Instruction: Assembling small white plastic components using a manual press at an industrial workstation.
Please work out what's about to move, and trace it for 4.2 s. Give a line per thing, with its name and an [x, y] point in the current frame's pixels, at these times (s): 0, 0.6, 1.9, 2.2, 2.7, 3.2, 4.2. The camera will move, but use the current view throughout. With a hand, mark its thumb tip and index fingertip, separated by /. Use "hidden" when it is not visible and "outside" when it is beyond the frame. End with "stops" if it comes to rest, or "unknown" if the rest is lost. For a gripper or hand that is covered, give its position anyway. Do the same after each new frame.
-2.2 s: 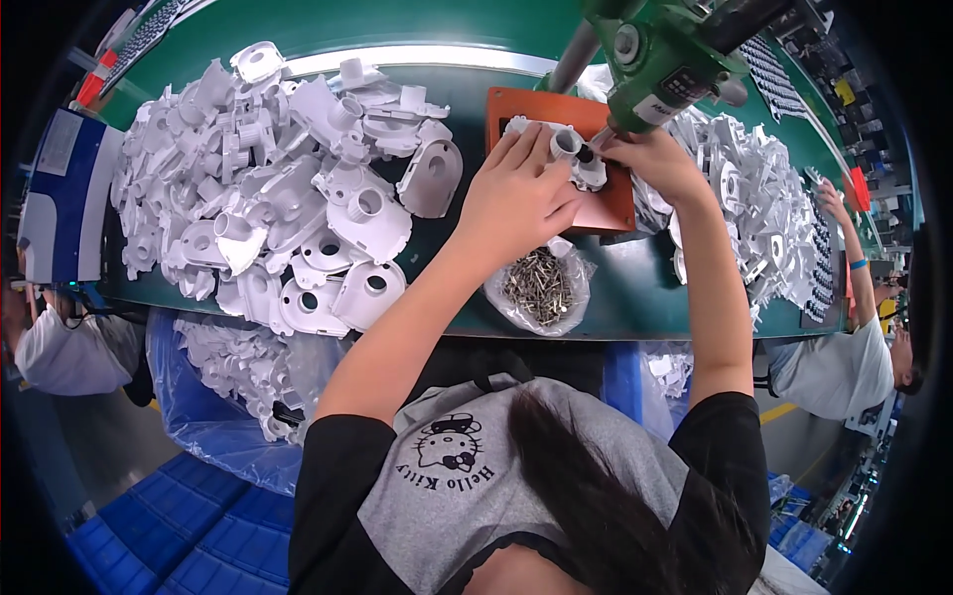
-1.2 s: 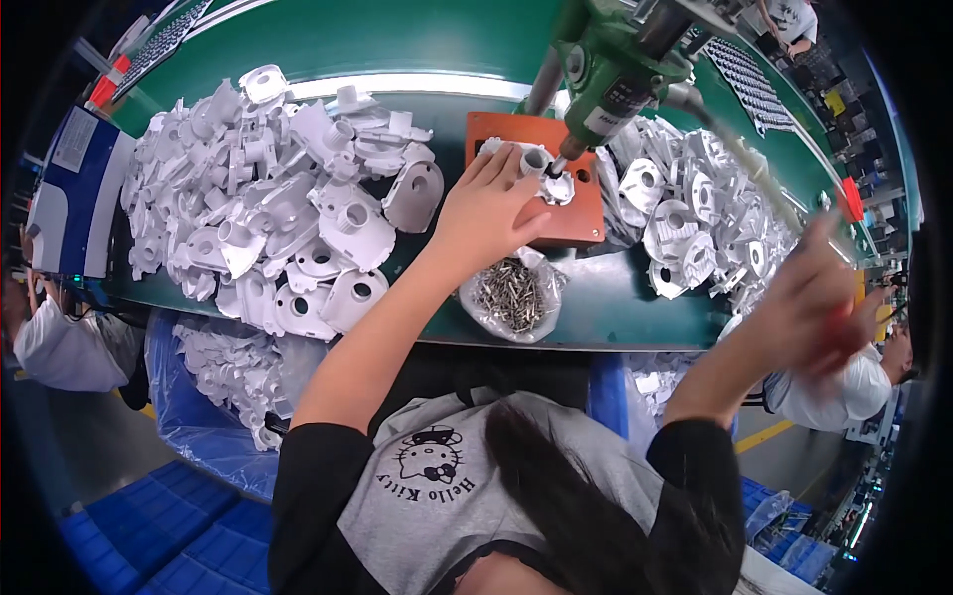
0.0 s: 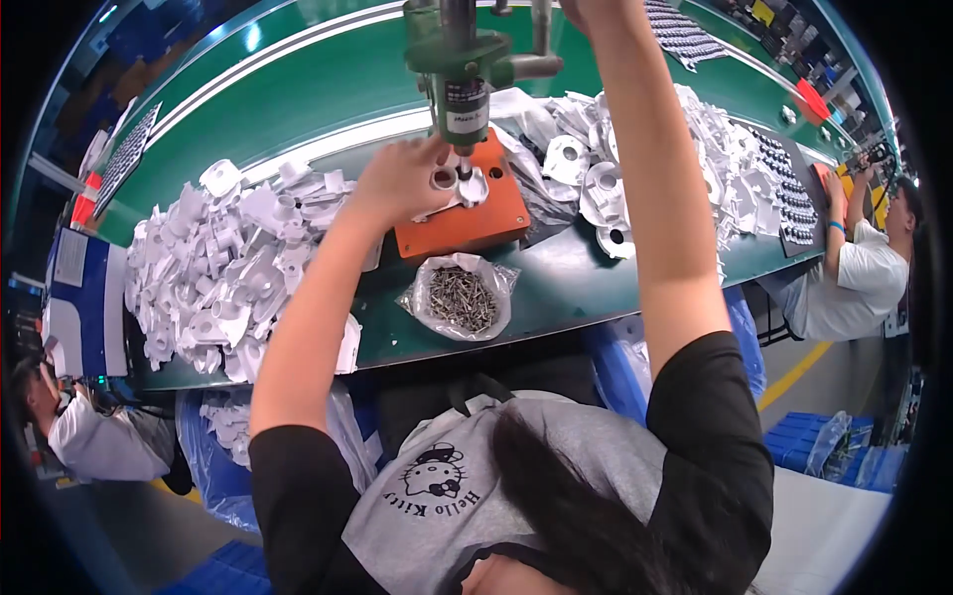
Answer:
white plastic assembly: [445, 184] [379, 75] stops
white plastic housing with tube: [359, 240] [361, 241] [459, 270] [462, 203] [452, 182] stops
white plastic cover plate: [625, 201] [645, 212] [480, 267] [486, 217] [472, 189] [479, 190] [479, 190]
left hand: [458, 177]/[445, 148] [367, 220]/[363, 194] [436, 219]/[458, 248] [454, 234]/[438, 214] [441, 214]/[444, 202] [454, 203]/[456, 191] [454, 217]/[447, 204]
right hand: outside [644, 237]/[655, 198] [475, 305]/[470, 241] [491, 242]/[502, 162] [537, 133]/[532, 125] [531, 126]/[524, 118] [491, 206]/[490, 193]

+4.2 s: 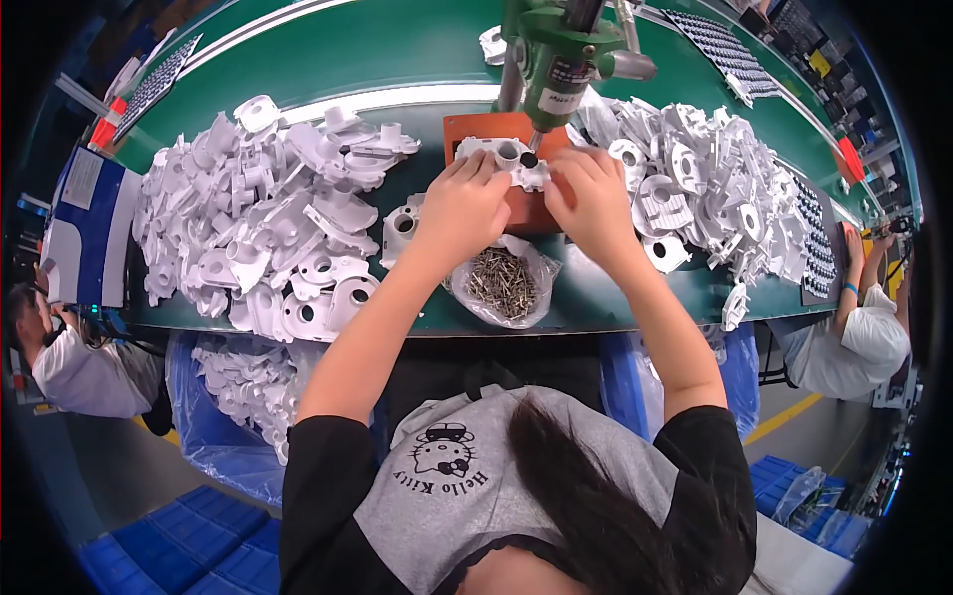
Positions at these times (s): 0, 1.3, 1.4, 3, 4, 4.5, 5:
press lever with red grip: [628, 30] [628, 30] [628, 30] [753, 63] [625, 24] stops
white plastic housing with tube: [404, 229] [404, 229] [404, 229] [404, 229] [425, 231] [567, 241] [541, 241]
white plastic cover plate: hidden hidden hidden hidden [661, 199] [569, 246] [545, 256]
left hand: [500, 196]/[495, 182] [500, 196]/[497, 179] [499, 195]/[496, 178] [494, 173]/[488, 131] [415, 242]/[405, 211] [518, 257]/[510, 222] [513, 264]/[501, 222]
right hand: [541, 192]/[542, 179] [539, 150]/[535, 151] [536, 152]/[533, 150] [823, 103]/[784, 33] [646, 215]/[664, 202] [575, 277]/[595, 208] [536, 299]/[541, 223]

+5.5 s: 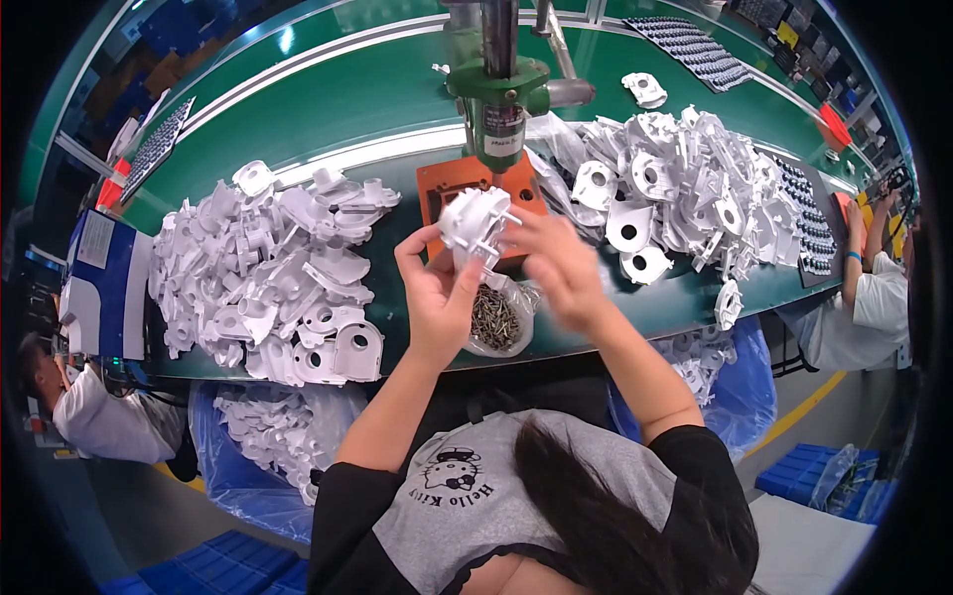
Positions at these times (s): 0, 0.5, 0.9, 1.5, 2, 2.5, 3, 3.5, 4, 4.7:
white plastic housing with tube: [472, 223] [476, 195] stops
white plastic cover plate: [487, 232] [503, 202] [503, 211] stops
small metal pin: hidden hidden hidden hidden hidden hidden [521, 206] [507, 181] [511, 182] hidden
left hand: [473, 258]/[433, 222] [475, 220]/[474, 214] [473, 229]/[470, 222] [479, 230]/[472, 220] [480, 228]/[475, 216] [480, 231]/[475, 219] [479, 229]/[474, 216] [479, 230]/[475, 217] [480, 230]/[475, 218] [475, 230]/[468, 225]
right hand: [532, 252]/[511, 226] [566, 163]/[563, 160] [562, 153]/[554, 144] [507, 212]/[499, 195] [511, 221]/[507, 201] [488, 311]/[484, 301] [520, 222]/[519, 214] [510, 187]/[513, 184] [509, 187]/[513, 184] [601, 80]/[592, 66]

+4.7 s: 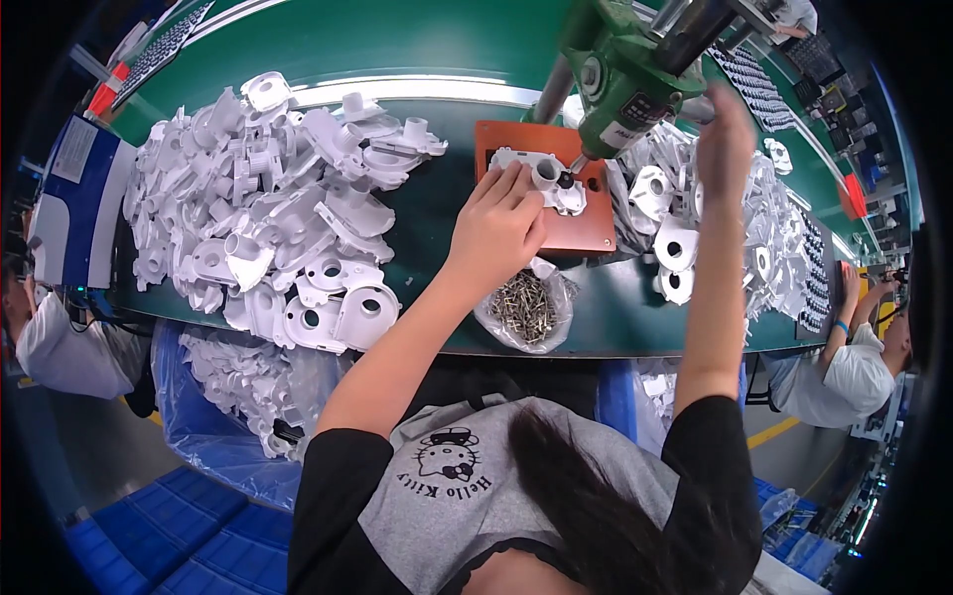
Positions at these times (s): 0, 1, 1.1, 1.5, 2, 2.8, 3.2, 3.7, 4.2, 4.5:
press lever with red grip: [700, 101] [765, 251] [813, 178] [700, 69] stops
white plastic housing with tube: [543, 177] [543, 177] [543, 177] [545, 182] [548, 160] [630, 67] stops
white plastic cover plate: [567, 196] [567, 196] [567, 196] [561, 195] [532, 160] hidden hidden hidden hidden hidden
white plastic housing with tube: hidden [414, 151] [414, 151] [414, 151] [412, 150] [410, 149] [487, 136] [553, 267] [561, 252] [539, 212]
white plastic cover plate: [676, 284] [676, 284] [676, 284] [676, 284] [676, 284] [688, 291] [640, 306] [575, 298] [566, 266] [557, 220]
left hand: [534, 210]/[528, 201] [529, 210]/[526, 194] [539, 210]/[536, 188] [535, 210]/[526, 163] [505, 145]/[496, 120] [420, 130]/[405, 114] [469, 109]/[491, 118] [529, 238]/[558, 236] [511, 236]/[536, 233] [522, 232]/[518, 214]
right hand: [699, 98]/[694, 80] [762, 335]/[756, 334] [848, 181]/[854, 197] [722, 117]/[712, 93] [657, 301]/[681, 269] [676, 305]/[685, 292] [673, 288]/[673, 267] [610, 248]/[597, 228] [593, 246]/[586, 217] [621, 174]/[619, 157]

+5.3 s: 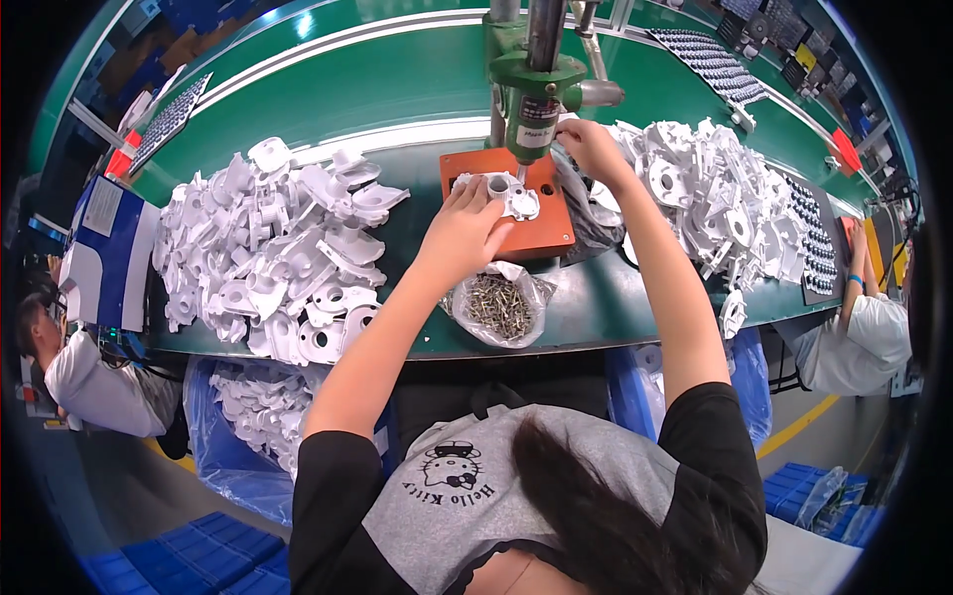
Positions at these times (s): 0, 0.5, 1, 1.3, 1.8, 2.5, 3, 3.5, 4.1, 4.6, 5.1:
press lever with red grip: [594, 54] [594, 54] [594, 54] [594, 54] [594, 54] [594, 54] [594, 54] [594, 54] [640, 2] [645, 195] [606, 44]
small metal pin: hidden hidden hidden hidden hidden [518, 261] [531, 182] [530, 182] hidden hidden hidden
left hand: [507, 228]/[495, 206] [521, 244]/[494, 209] [519, 244]/[497, 208] [517, 245]/[498, 194] [521, 245]/[499, 193] [519, 246]/[498, 194] [520, 243]/[496, 206] [523, 245]/[499, 200] [526, 245]/[502, 207] [516, 247]/[493, 210] [525, 238]/[494, 178]
right hand: [560, 143]/[553, 137] [528, 207]/[519, 185] [530, 202]/[525, 181] [532, 264]/[525, 252] [518, 297]/[516, 290] [528, 263]/[529, 256] [537, 180]/[537, 182] [529, 180]/[533, 175] outside [680, 356]/[682, 349] outside

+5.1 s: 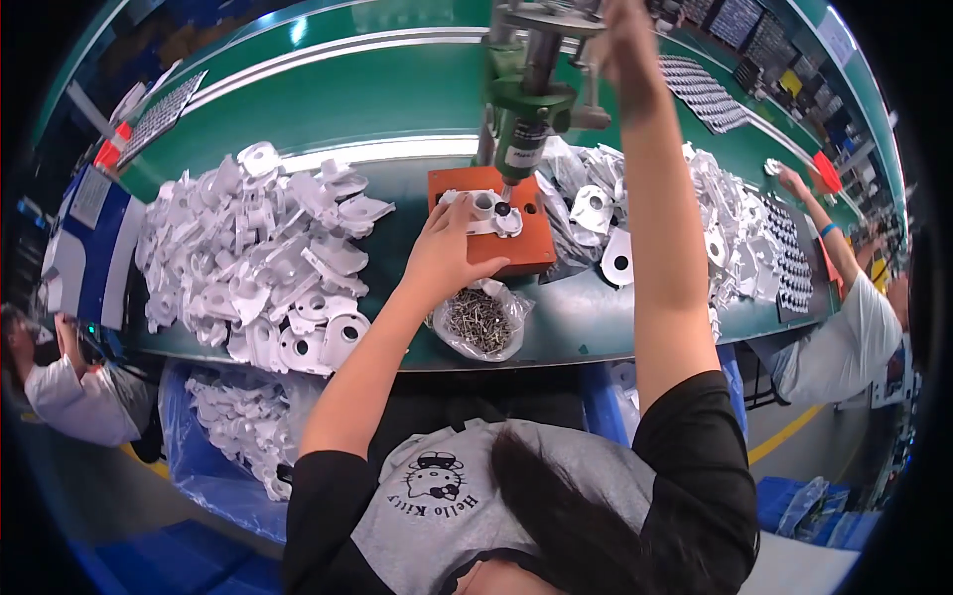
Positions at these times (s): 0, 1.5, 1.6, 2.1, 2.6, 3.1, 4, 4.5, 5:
white plastic housing with tube: [481, 208] [439, 82] [439, 82] [439, 82] [439, 82] hidden hidden hidden hidden
white plastic housing with tube: [310, 196] [304, 196] [306, 176] [472, 273] [501, 256] [477, 204] stops
white plastic cover plate: [619, 259] [625, 284] [629, 285] [495, 286] [523, 254] [497, 213] [503, 223] stops
small metal pin: hidden hidden hidden hidden hidden hidden [469, 311] [512, 202] hidden
left hand: [505, 258]/[477, 198] [294, 178]/[282, 181] [290, 161]/[284, 175] [449, 261]/[464, 272] [482, 296]/[469, 274] [464, 225]/[467, 215] [479, 235]/[472, 225] [481, 235]/[474, 225] [480, 236]/[477, 219]
right hand: outside [610, 304]/[625, 296] [614, 304]/[626, 299] [495, 316]/[502, 255] [504, 275]/[519, 227] [569, 240]/[569, 222] [478, 316]/[477, 307] [518, 206]/[520, 203] [592, 168]/[591, 170]

